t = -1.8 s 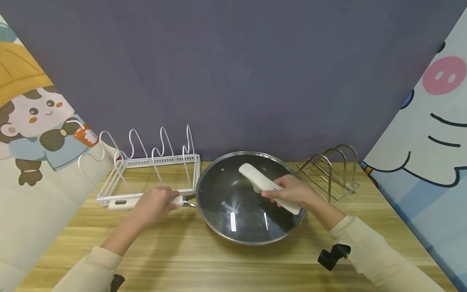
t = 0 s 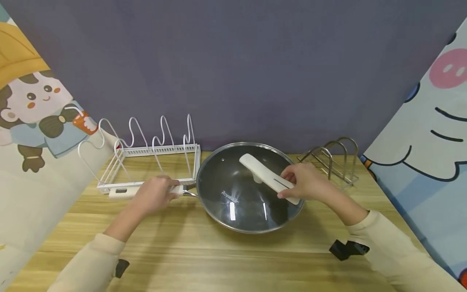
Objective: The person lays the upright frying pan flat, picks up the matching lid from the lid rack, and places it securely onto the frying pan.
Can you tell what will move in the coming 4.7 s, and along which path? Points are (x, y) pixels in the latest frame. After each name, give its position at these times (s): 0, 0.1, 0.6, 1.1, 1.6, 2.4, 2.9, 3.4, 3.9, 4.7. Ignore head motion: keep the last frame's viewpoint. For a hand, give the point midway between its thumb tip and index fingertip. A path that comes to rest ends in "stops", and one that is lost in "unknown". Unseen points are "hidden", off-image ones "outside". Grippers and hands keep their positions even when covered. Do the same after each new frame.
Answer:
right hand: (282, 189) (284, 192) (284, 194) (284, 191) (287, 188) (289, 184) (289, 181) (290, 179) (291, 177) (291, 175)

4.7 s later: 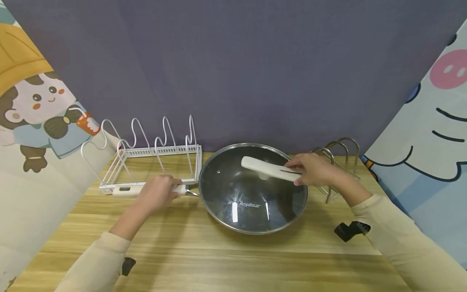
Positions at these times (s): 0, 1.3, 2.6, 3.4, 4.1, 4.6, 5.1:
right hand: (293, 176) (302, 179) (301, 176) (299, 174) (298, 172) stops

